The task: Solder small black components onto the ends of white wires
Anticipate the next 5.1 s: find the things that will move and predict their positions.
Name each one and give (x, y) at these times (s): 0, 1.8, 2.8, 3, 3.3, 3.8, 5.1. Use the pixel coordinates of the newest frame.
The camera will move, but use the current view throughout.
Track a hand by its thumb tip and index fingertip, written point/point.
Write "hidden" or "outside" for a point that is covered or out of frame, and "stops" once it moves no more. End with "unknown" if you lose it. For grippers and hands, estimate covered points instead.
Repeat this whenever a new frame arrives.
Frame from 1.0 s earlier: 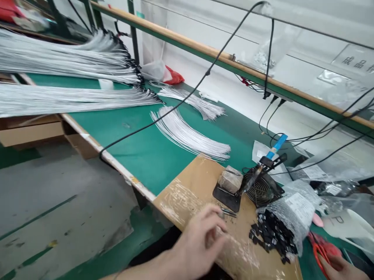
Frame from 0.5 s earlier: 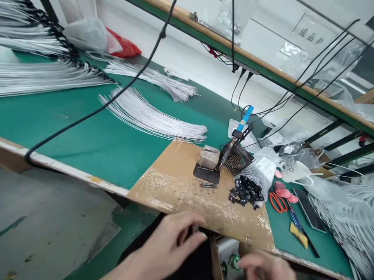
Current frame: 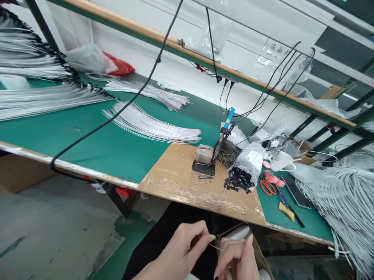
flat metal file: (297, 218) (320, 230) (235, 203) (233, 207) (231, 209) (214, 212) (207, 208)
pointed soldering iron tip: (205, 177) (195, 179) (190, 182) (198, 209) (199, 208) (201, 208) (201, 212)
thin solder wire: (215, 247) hidden (244, 208) (243, 216) (240, 223) (221, 214) (212, 210)
left hand: (212, 233)/(199, 251) (190, 178)/(189, 176) (189, 188)/(185, 191) (200, 206)/(192, 219) (203, 206)/(202, 217) (205, 203)/(202, 222) (199, 213)/(195, 233)
right hand: (248, 235)/(214, 276) (312, 218)/(319, 232) (239, 212)/(235, 201) (239, 217)/(234, 204) (237, 223)/(231, 205) (227, 228)/(217, 206) (220, 223)/(209, 207)

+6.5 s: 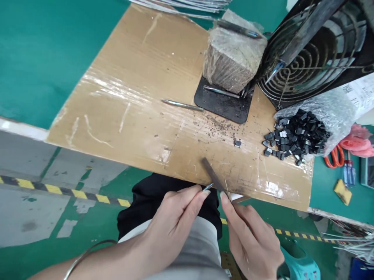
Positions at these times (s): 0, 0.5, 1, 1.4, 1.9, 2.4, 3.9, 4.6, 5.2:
flat metal file: (221, 190) (219, 189) (226, 202) (225, 201) (218, 182) (225, 203) (227, 206) (226, 202) (220, 184)
thin solder wire: (229, 194) (228, 196) (233, 209) (233, 206) (229, 194) (235, 211) (235, 211) (238, 208) (233, 195)
right hand: (236, 213)/(222, 196) (237, 213)/(222, 197) (240, 217)/(224, 200) (238, 217)/(228, 201) (237, 213)/(222, 198) (239, 220)/(230, 205) (239, 218)/(226, 201) (238, 217)/(230, 202) (237, 211)/(226, 199)

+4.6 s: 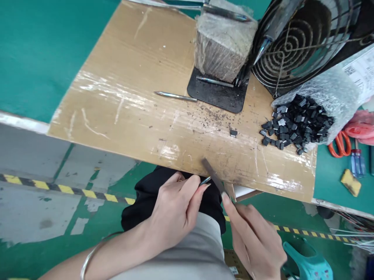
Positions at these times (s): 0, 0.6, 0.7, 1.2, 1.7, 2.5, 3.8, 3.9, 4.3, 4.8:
flat metal file: (223, 191) (217, 173) (221, 185) (223, 191) (214, 170) (217, 174) (225, 195) (218, 175) (218, 174) (221, 185)
thin solder wire: (235, 196) (230, 184) (233, 192) (231, 195) (229, 183) (231, 187) (234, 198) (233, 186) (233, 186) (235, 192)
left hand: (198, 183)/(194, 205) (201, 179)/(192, 206) (202, 179)/(193, 207) (200, 178)/(191, 207) (198, 182)/(192, 205) (200, 183)/(191, 208) (199, 183)/(188, 207) (199, 183)/(188, 206) (199, 181)/(183, 205) (198, 182)/(184, 205)

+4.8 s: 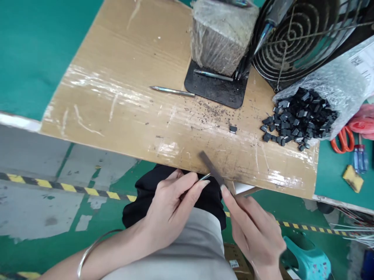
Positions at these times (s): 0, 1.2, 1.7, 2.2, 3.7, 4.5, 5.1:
flat metal file: (221, 183) (224, 191) (222, 190) (217, 179) (216, 167) (217, 170) (218, 173)
thin solder wire: (235, 190) (236, 193) (234, 192) (233, 188) (230, 181) (232, 183) (234, 185)
right hand: (240, 200)/(222, 182) (237, 201)/(227, 187) (239, 210)/(229, 196) (237, 201)/(218, 188) (236, 196)/(218, 181) stops

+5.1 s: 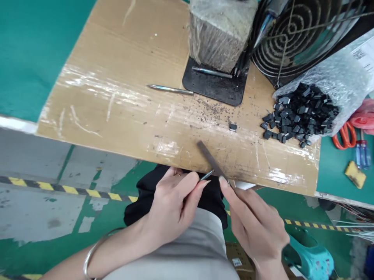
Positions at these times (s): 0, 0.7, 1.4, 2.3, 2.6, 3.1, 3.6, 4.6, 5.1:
flat metal file: (219, 173) (225, 187) (226, 193) (217, 170) (221, 176) (217, 168) (225, 191) (229, 175) (218, 174)
thin solder wire: (235, 185) (236, 191) (238, 195) (236, 183) (237, 187) (234, 182) (237, 195) (240, 188) (237, 186)
right hand: (239, 198)/(221, 183) (241, 201)/(227, 184) (242, 202)/(227, 187) (240, 196)/(224, 179) (242, 197)/(227, 180) (239, 193)/(221, 181) (244, 203)/(232, 189) (248, 198)/(239, 187) (242, 199)/(221, 187)

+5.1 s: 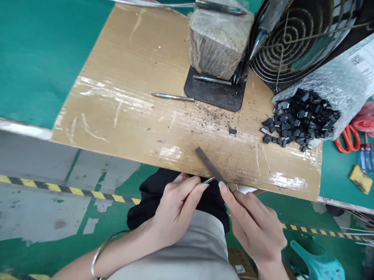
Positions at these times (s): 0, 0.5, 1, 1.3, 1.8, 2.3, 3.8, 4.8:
flat metal file: (219, 177) (226, 198) (223, 182) (225, 180) (217, 205) (219, 175) (228, 172) (226, 172)
thin solder wire: (237, 189) (237, 198) (236, 191) (248, 213) (239, 197) (237, 189) (243, 190) (243, 189)
left hand: (199, 182)/(191, 206) (198, 183)/(191, 208) (200, 183)/(193, 206) (201, 183)/(194, 205) (199, 183)/(193, 206) (203, 185)/(192, 210) (201, 183)/(189, 208) (203, 177)/(185, 212)
right hand: (242, 203)/(221, 191) (243, 208)/(222, 193) (243, 206)/(224, 193) (235, 202)/(231, 185) (245, 225)/(219, 216) (240, 203)/(221, 187) (244, 193)/(236, 184) (245, 197)/(229, 183)

